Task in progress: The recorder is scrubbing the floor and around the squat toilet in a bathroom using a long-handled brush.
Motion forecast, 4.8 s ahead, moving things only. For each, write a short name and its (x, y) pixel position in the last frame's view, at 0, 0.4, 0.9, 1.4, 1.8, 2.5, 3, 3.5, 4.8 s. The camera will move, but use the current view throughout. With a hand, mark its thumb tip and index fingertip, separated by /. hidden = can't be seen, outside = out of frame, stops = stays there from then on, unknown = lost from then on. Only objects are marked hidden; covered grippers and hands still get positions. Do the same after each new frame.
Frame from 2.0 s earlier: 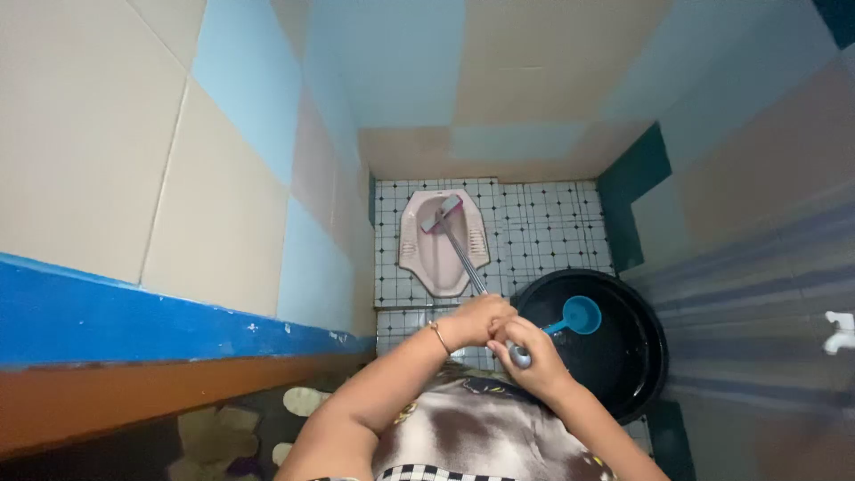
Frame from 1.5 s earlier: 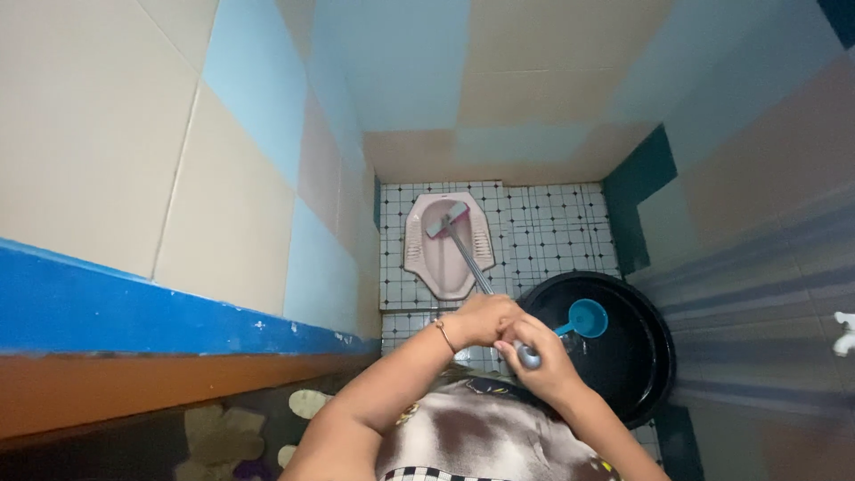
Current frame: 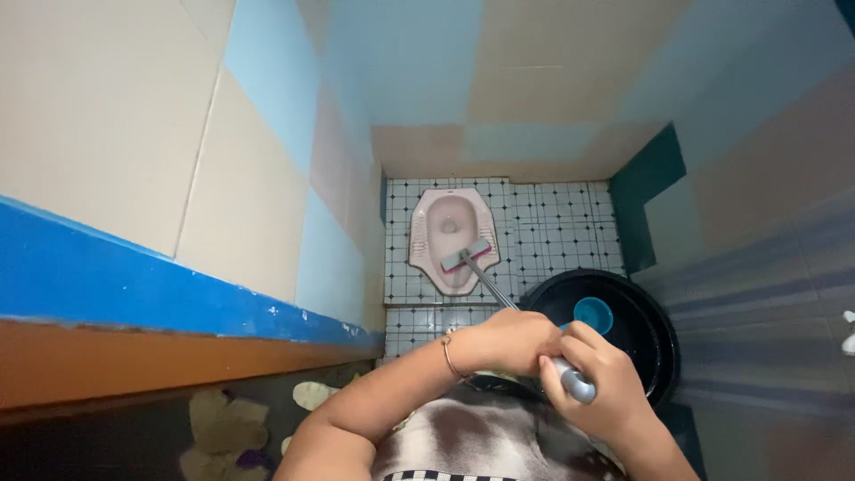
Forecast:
long-handled scrub brush: (498, 297) (475, 264) (481, 274) (491, 281) (476, 263) (507, 293) (481, 267) (493, 280) (477, 265)
left hand: (552, 370)/(551, 360) (513, 335)/(517, 326) (522, 342)/(520, 331) (528, 352)/(531, 339) (510, 326)/(508, 317) (564, 371)/(567, 360) (517, 335)/(515, 326) (530, 350)/(535, 340) (512, 330)/(508, 321)
right hand: (543, 364)/(549, 351) (503, 341)/(503, 331) (511, 345)/(513, 339) (524, 345)/(533, 338) (497, 332)/(501, 325) (559, 366)/(566, 356) (506, 343)/(505, 332) (525, 354)/(531, 345) (502, 339)/(506, 331)

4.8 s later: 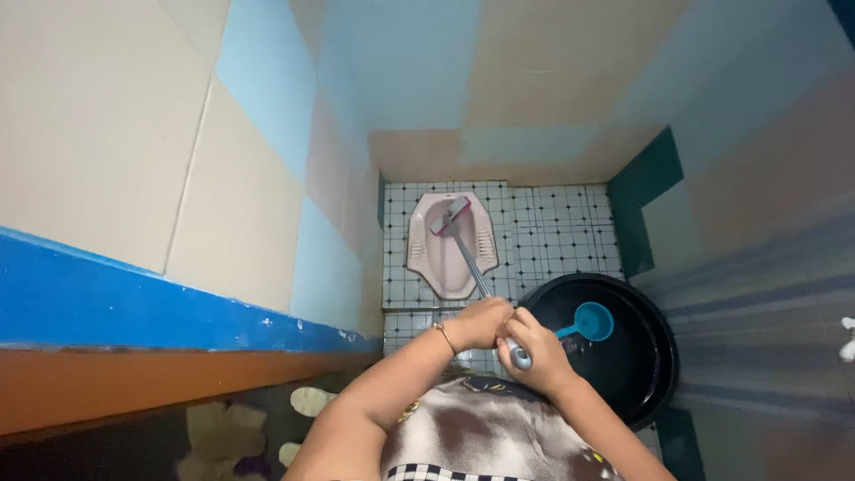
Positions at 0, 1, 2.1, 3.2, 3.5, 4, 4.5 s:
long-handled scrub brush: (474, 270) (477, 270) (498, 294) (493, 299) (476, 272) (456, 261) (460, 267)
left hand: (510, 335)/(506, 325) (513, 340)/(511, 330) (534, 372)/(540, 359) (542, 381)/(536, 369) (515, 342)/(509, 334) (490, 329)/(490, 318) (494, 340)/(500, 326)
right hand: (500, 344)/(504, 336) (500, 349)/(502, 339) (538, 361)/(549, 357) (534, 368)/(543, 364) (500, 347)/(508, 340) (475, 338)/(479, 326) (476, 347)/(476, 334)

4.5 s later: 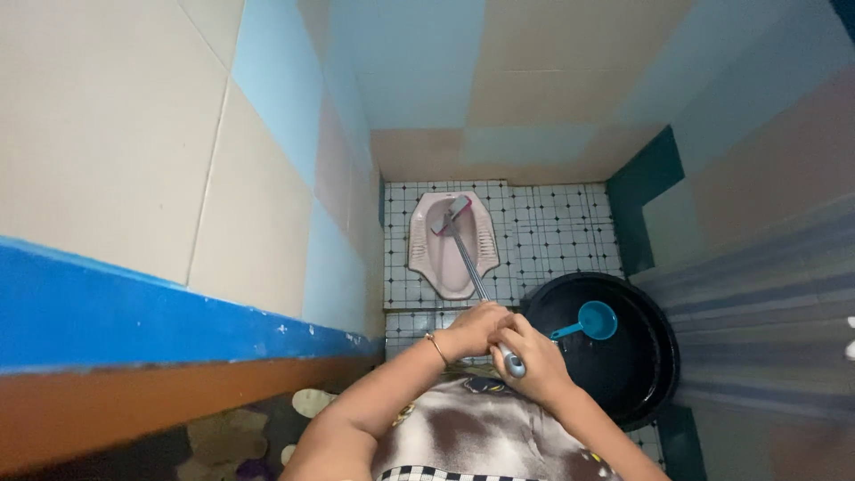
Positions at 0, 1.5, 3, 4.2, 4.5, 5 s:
long-handled scrub brush: (472, 271) (549, 320) (490, 254) (486, 234) (478, 228) (501, 263)
left hand: (507, 343)/(512, 330) (588, 386)/(580, 371) (527, 322)/(526, 311) (533, 302)/(530, 291) (512, 285)/(511, 275) (534, 313)/(529, 307)
right hand: (493, 353)/(493, 339) (604, 393)/(610, 396) (524, 310)/(530, 309) (528, 269)/(534, 271) (509, 275)/(510, 271) (541, 321)/(540, 315)

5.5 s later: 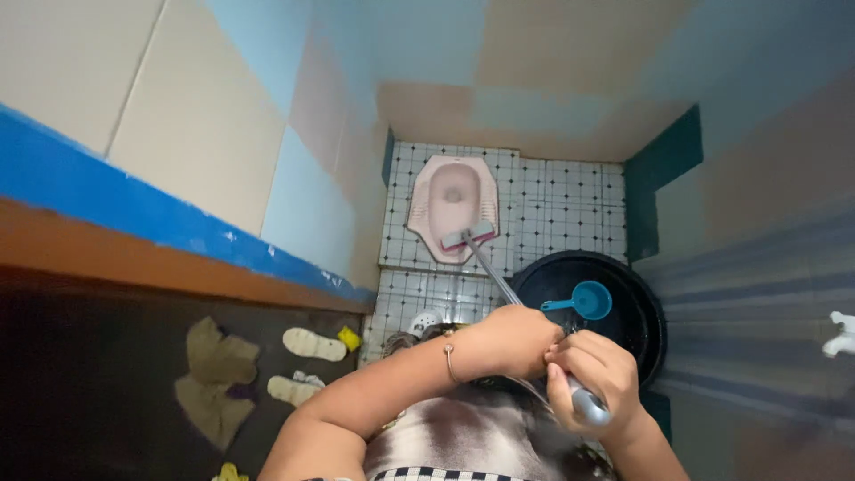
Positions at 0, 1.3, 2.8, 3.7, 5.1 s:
long-handled scrub brush: (504, 287) (481, 265) (475, 239) (467, 252) (469, 237)
left hand: (549, 365)/(539, 355) (514, 323)/(514, 312) (495, 306)/(498, 289) (498, 330)/(498, 311) (495, 301)/(493, 287)
right hand: (554, 365)/(554, 361) (504, 322)/(505, 317) (479, 310)/(488, 312) (517, 331)/(501, 346) (493, 300)/(477, 303)

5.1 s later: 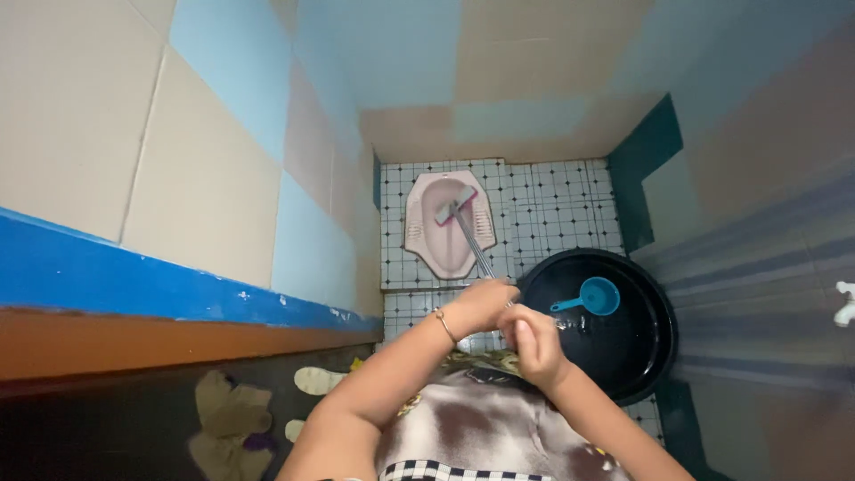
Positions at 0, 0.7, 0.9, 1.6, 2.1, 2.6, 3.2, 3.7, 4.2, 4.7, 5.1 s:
long-handled scrub brush: (481, 259) (476, 256) (494, 280) (471, 251) (495, 281) (471, 250) (478, 253) (484, 264) (468, 254) (489, 276) (475, 249)
left hand: (515, 319)/(510, 305) (511, 320)/(506, 306) (540, 344)/(536, 335) (501, 314)/(500, 296) (541, 342)/(529, 332) (508, 311)/(503, 294) (517, 317)/(512, 307) (525, 324)/(517, 311) (493, 318)/(496, 301) (545, 341)/(532, 332) (511, 310)/(508, 296)
right hand: (518, 321)/(502, 326) (519, 320)/(502, 326) (563, 336)/(537, 338) (502, 322)/(492, 325) (569, 334)/(541, 342) (509, 316)/(496, 322) (528, 319)/(509, 325) (540, 319)/(519, 328) (497, 324)/(488, 329) (566, 331)/(538, 340) (519, 312)/(503, 319)

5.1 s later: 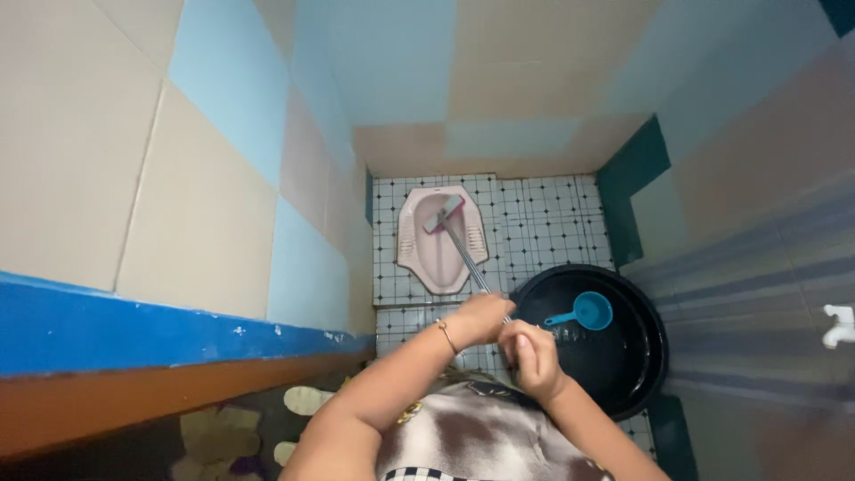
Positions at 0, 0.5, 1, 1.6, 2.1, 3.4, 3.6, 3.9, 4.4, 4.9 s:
long-handled scrub brush: (473, 269) (466, 266) (491, 302) (457, 273) (486, 301) (482, 301) (499, 316) (534, 357) (486, 300) (468, 286)
left hand: (508, 330)/(506, 315) (503, 326)/(499, 313) (547, 362)/(533, 353) (492, 338)/(491, 320) (545, 366)/(530, 355) (514, 363)/(514, 346) (542, 380)/(533, 363) (590, 422)/(576, 405) (523, 358)/(520, 342) (508, 348)/(506, 331)
right hand: (520, 336)/(503, 342) (511, 334)/(498, 341) (582, 364)/(548, 369) (495, 349)/(483, 352) (575, 363)/(544, 371) (526, 383)/(512, 386) (567, 396)/(544, 400) (650, 445)/(609, 448) (534, 378)/(521, 384) (514, 363)/(501, 364)

